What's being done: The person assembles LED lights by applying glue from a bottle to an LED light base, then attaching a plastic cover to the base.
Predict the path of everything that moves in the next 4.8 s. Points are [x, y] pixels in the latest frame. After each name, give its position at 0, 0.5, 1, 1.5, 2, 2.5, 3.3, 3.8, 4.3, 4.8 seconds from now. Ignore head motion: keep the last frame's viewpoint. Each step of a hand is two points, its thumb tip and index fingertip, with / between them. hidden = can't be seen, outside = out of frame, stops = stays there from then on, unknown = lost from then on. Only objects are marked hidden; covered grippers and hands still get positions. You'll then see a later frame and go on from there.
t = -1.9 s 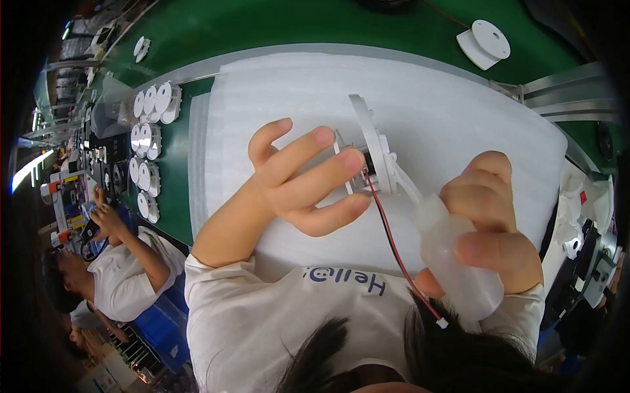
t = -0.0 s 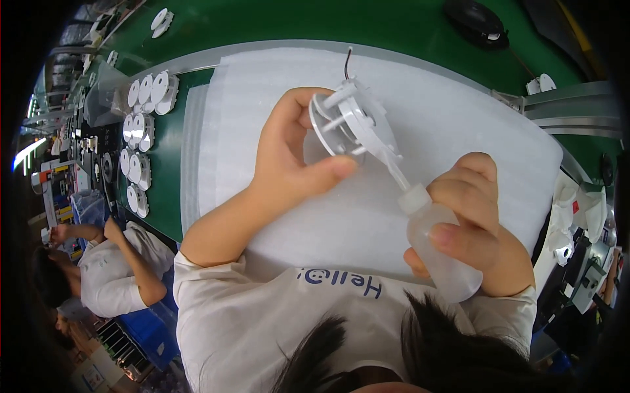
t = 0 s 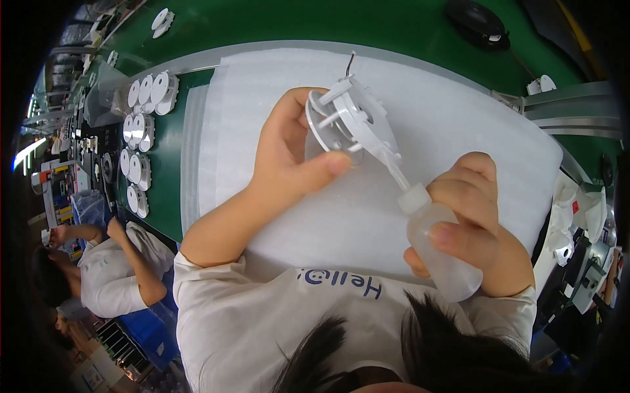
translucent glue bottle: [440, 245] [457, 236] [457, 100] [415, 90] [417, 97] [417, 98] [410, 101] [403, 100] [417, 101] [414, 95]
white LED light base: [350, 120] [280, 57] outside [534, 111] stops
white LED light base: [162, 23] [162, 23] [162, 23] [162, 23] [162, 23] [162, 23] [162, 23] [162, 23] outside [157, 144]
left hand: [350, 165]/[332, 97] [294, 99]/[294, 60] [360, 16]/outside [352, 114]/[338, 115] [356, 119]/[343, 114] [352, 124]/[341, 119] [355, 128]/[343, 119] [254, 14]/[230, 8] outside [185, 144]/[151, 142]
right hand: [404, 247]/[432, 231] [408, 237]/[445, 228] [418, 119]/[449, 69] [419, 131]/[408, 91] [418, 129]/[420, 102] [415, 132]/[421, 107] [413, 138]/[415, 118] [406, 140]/[405, 119] [419, 138]/[421, 115] [415, 124]/[416, 101]

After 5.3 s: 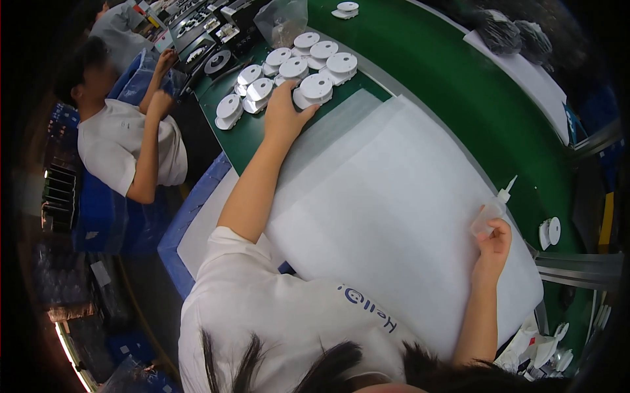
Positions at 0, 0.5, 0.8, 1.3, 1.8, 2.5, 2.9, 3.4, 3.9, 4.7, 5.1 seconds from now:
left hand: [316, 107]/[294, 85] [318, 107]/[297, 85] [316, 105]/[296, 93] [321, 112]/[299, 110] [316, 107]/[293, 108] [308, 108]/[288, 109] [309, 105]/[291, 105] [307, 106]/[293, 99] [233, 122]/[212, 116] [247, 90]/[229, 62] [285, 74]/[269, 42]

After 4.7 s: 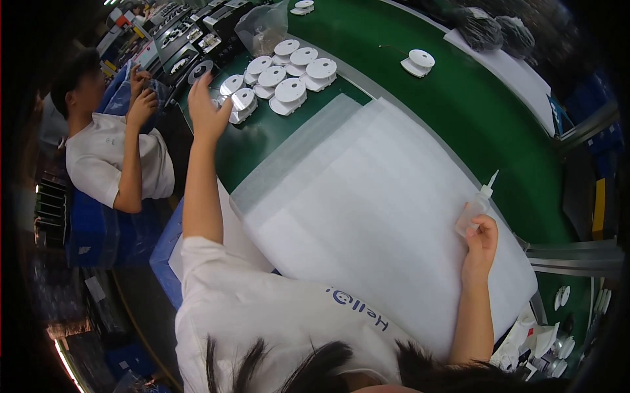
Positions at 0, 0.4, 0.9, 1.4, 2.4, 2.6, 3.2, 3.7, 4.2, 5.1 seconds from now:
translucent glue bottle: [474, 213] [473, 214] [472, 216] [468, 211] [506, 232] [514, 272] [501, 288] [494, 297] [476, 294] [473, 290]
white LED light base: [417, 63] [417, 63] [417, 63] [417, 63] [455, 181] [458, 206] [469, 221] [471, 222] [466, 204] [460, 209]
left hand: [228, 99]/[209, 72] [266, 81]/[249, 49] [273, 82]/[250, 52] [444, 91]/[425, 56] [444, 193]/[454, 157] [439, 211]/[451, 217] [442, 219]/[458, 245] [445, 225]/[460, 242] [442, 219]/[465, 196] [436, 234]/[455, 185]
right hand: [468, 231]/[474, 220] [467, 232]/[473, 222] [464, 234]/[469, 225] [458, 234]/[462, 226] [490, 228]/[520, 220] [480, 262]/[523, 253] [467, 290]/[517, 264] [459, 297]/[503, 274] [456, 286]/[484, 279] [456, 282]/[482, 280]

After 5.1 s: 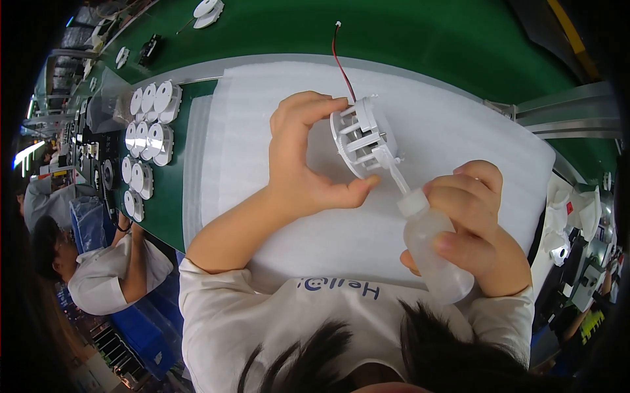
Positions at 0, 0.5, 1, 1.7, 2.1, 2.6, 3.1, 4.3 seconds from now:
translucent glue bottle: [435, 251] [435, 244] [466, 151] [465, 110] [460, 110] [500, 153] [476, 258] [452, 249]
white LED light base: [362, 137] [343, 118] [311, 68] [507, 77] stops
white LED light base: [208, 12] [208, 12] [208, 12] [208, 12] outside [335, 96] [378, 147] [372, 127]
left hand: [366, 174]/[341, 106] [340, 156]/[327, 93] [315, 89]/[283, 46] outside outside [342, 122]/[330, 99] [362, 152]/[386, 193] [363, 156]/[366, 128]
right hand: [407, 244]/[441, 235] [405, 234]/[436, 223] [467, 180]/[448, 143] [480, 101]/[446, 96] [476, 98]/[442, 97] [509, 160]/[476, 112] [423, 274]/[480, 250] [409, 241]/[443, 227]

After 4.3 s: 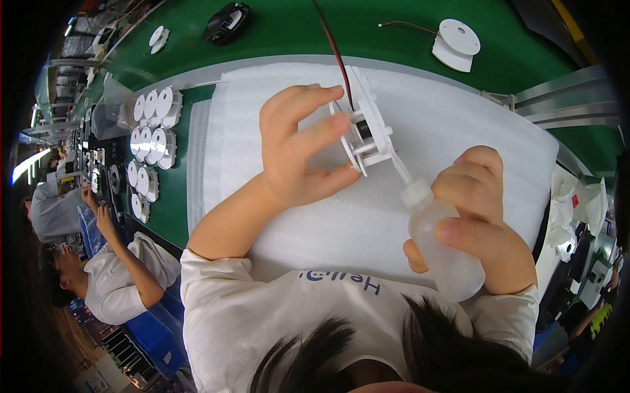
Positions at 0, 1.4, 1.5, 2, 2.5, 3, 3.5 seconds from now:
translucent glue bottle: [444, 246] [442, 257] [444, 227] [410, 69] [359, 86] [392, 102] [392, 102]
white LED light base: [362, 124] [337, 81] [411, 34] [603, 225] stops
left hand: [358, 153]/[354, 125] [331, 115]/[306, 70] [343, 75]/[310, 31] [336, 73]/[314, 43] [307, 138]/[303, 109] [320, 133]/[312, 107] [62, 225]/[120, 138]
right hand: [404, 238]/[435, 223] [394, 239]/[420, 231] [392, 216]/[419, 196] [386, 107]/[396, 55] [364, 144]/[348, 114] unknown

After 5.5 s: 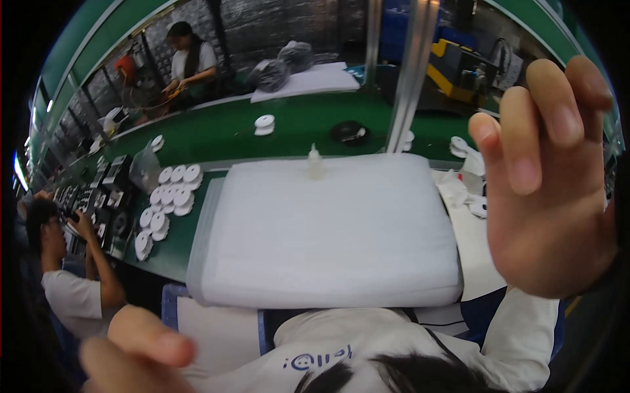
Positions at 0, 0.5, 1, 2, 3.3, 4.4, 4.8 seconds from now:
translucent glue bottle: [314, 165] [314, 165] [314, 165] [320, 175] stops
white LED light base: [264, 125] [264, 125] [264, 125] [295, 137] [176, 236] [173, 239] [171, 239]
right hand: [573, 210]/[487, 245] [577, 299]/[526, 309] [544, 180]/[507, 109] [322, 195]/[319, 149] [324, 189]/[317, 174] stops

